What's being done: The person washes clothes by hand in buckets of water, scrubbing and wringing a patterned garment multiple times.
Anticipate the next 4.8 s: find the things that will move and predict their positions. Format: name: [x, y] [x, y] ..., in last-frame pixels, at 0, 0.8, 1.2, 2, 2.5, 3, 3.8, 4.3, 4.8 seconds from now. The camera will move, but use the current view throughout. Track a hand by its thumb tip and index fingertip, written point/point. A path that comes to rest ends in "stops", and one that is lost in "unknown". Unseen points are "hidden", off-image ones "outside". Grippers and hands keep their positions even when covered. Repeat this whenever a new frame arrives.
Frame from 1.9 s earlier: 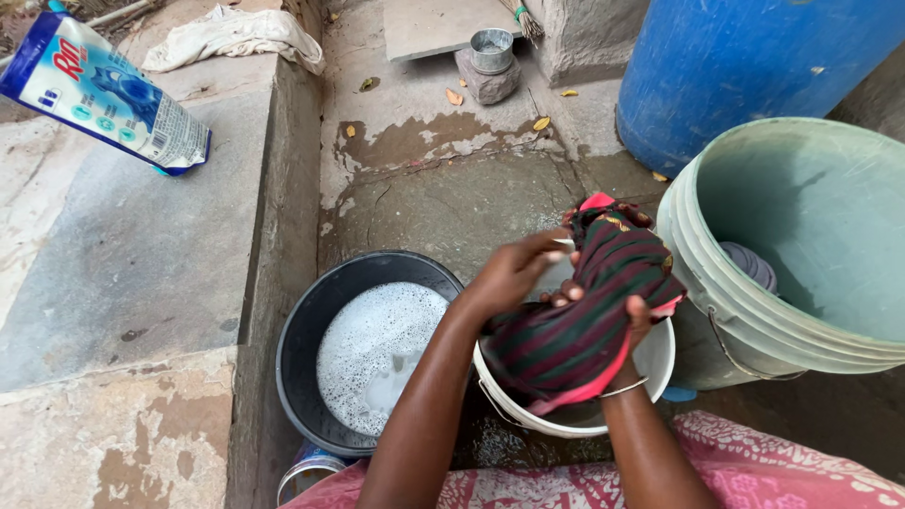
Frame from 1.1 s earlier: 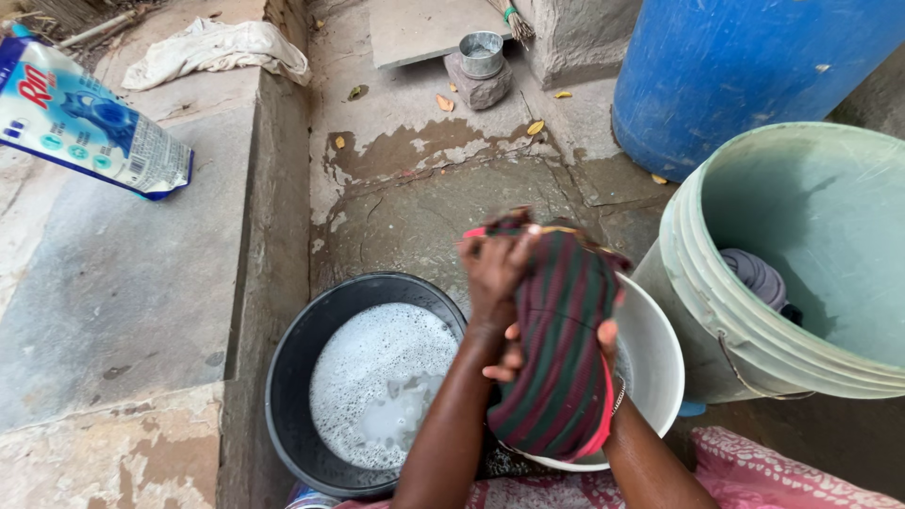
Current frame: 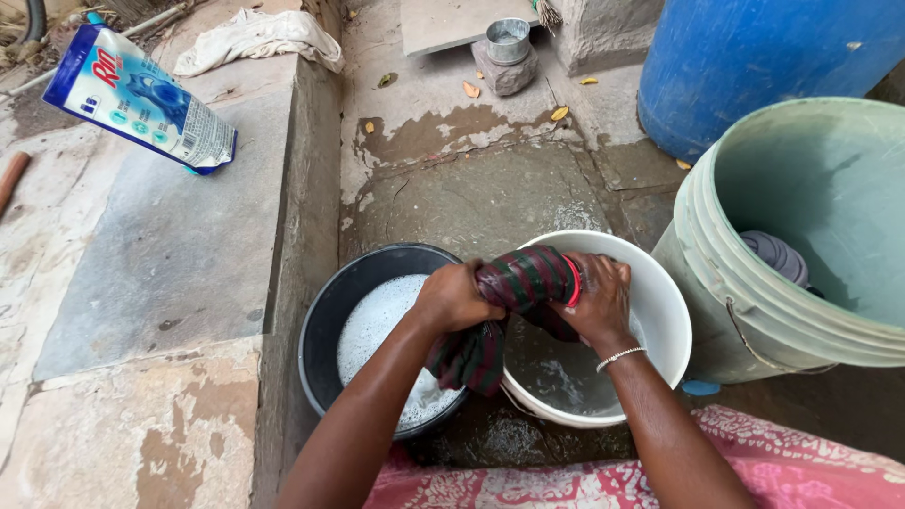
green and maroon striped garment: [512, 286] [519, 315] [540, 335] [633, 295] [577, 296] [561, 293] [544, 246] [563, 270] [558, 295]
left hand: [499, 319]/[483, 272] [516, 301]/[459, 265] [527, 314]/[495, 290] [593, 304]/[608, 286] [544, 338]/[498, 231] [544, 298]/[500, 246] [537, 260]/[475, 238] [505, 248]/[496, 232] [523, 289]/[546, 255]
right hand: [544, 299]/[562, 256] [534, 306]/[559, 233] [528, 308]/[555, 248] [569, 318]/[596, 271] [558, 293]/[583, 252] [521, 348]/[511, 333] [491, 337]/[535, 277] [545, 324]/[544, 272] [577, 360]/[546, 302]

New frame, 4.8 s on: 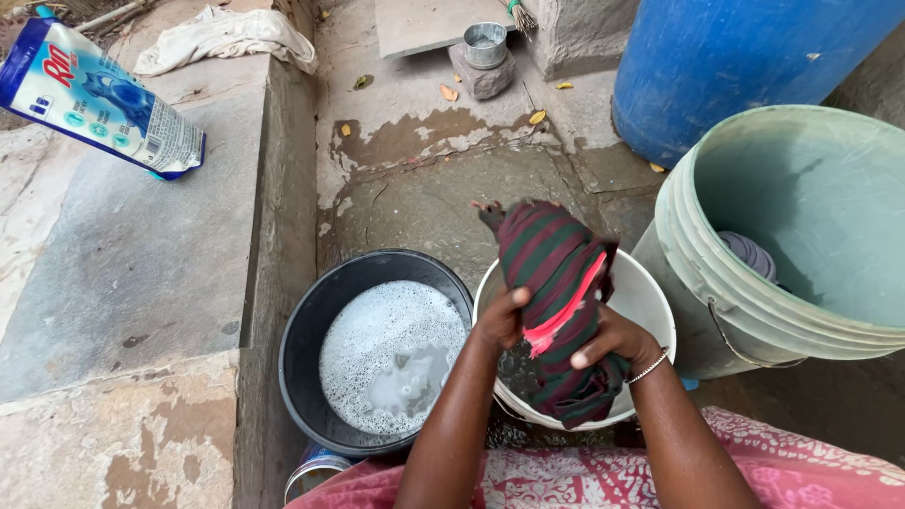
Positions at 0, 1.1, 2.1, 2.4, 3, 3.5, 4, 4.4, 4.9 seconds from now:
green and maroon striped garment: [557, 297] [511, 242] [510, 248] [534, 289] [539, 301] [532, 289] [535, 275] [511, 253] [511, 255]
left hand: [524, 292]/[543, 257] [549, 272]/[482, 228] [557, 269]/[478, 233] [528, 248]/[501, 211] [482, 279]/[531, 254] [486, 260]/[541, 245] [525, 252]/[535, 247] [563, 297]/[540, 285] [574, 286]/[547, 267]
right hand: [578, 361]/[545, 304] [495, 337]/[504, 293] [506, 350]/[518, 298] [548, 321]/[519, 302] [579, 318]/[534, 290] [589, 329]/[524, 308] [606, 339]/[531, 315] [527, 348]/[520, 309] [516, 328]/[529, 292]

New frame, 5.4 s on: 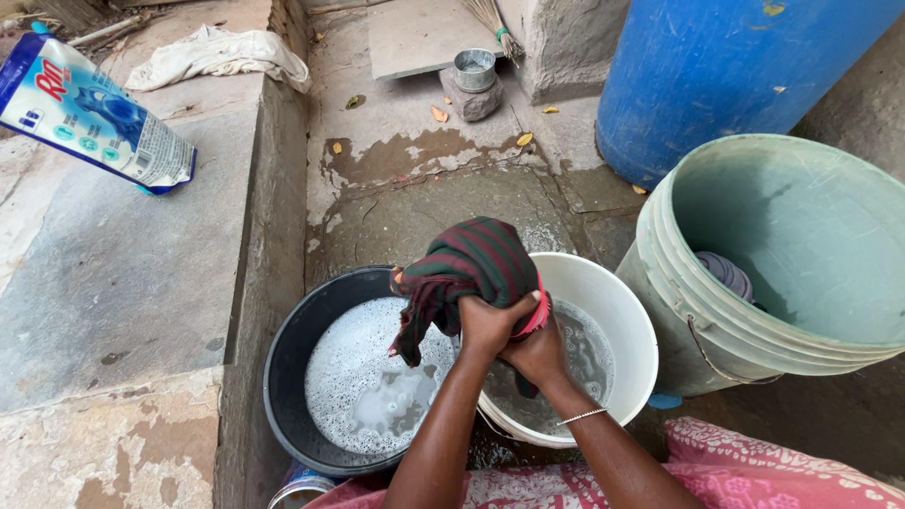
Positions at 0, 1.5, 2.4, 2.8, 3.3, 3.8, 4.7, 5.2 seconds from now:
green and maroon striped garment: [478, 274] [475, 266] [490, 278] [469, 274] [443, 273] [474, 270] [475, 265] [495, 274]
left hand: [534, 295]/[511, 282] [523, 287]/[502, 263] [562, 304]/[538, 281] [530, 287]/[489, 267] [488, 269]/[451, 254] [518, 281]/[481, 249] [540, 289]/[519, 271] [568, 312]/[550, 280]
right hand: [487, 340]/[514, 298] [510, 361]/[501, 324] [514, 335]/[542, 299] [490, 337]/[532, 288] [519, 339]/[514, 285] [529, 361]/[496, 321] [485, 365]/[492, 325] [498, 344]/[512, 314]

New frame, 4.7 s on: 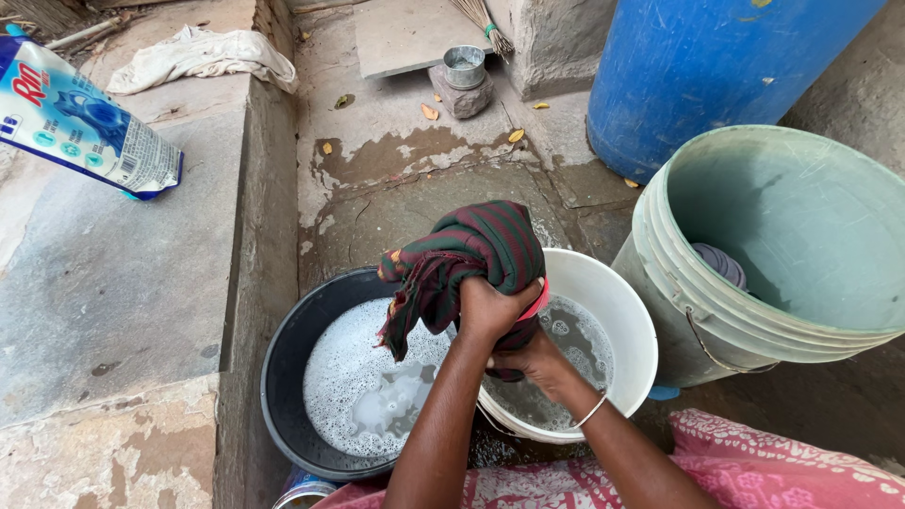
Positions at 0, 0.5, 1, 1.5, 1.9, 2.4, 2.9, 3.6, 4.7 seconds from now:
green and maroon striped garment: [474, 262] [493, 270] [518, 294] [518, 305] [518, 311] [524, 303] [541, 298] [517, 287] [561, 269]
left hand: [541, 284]/[518, 267] [568, 307]/[549, 275] [602, 326]/[583, 293] [606, 328]/[591, 308] [608, 317]/[591, 300] [611, 323]/[604, 315] [590, 329]/[584, 311] [576, 329]/[563, 299] [489, 227]/[512, 203]
right hand: [486, 362]/[492, 321] [498, 341]/[510, 310] [527, 324]/[534, 293] [522, 331]/[537, 300] [533, 316]/[544, 296] [570, 315]/[549, 298] [560, 320]/[573, 297] [504, 335]/[515, 297] [669, 392]/[617, 256]

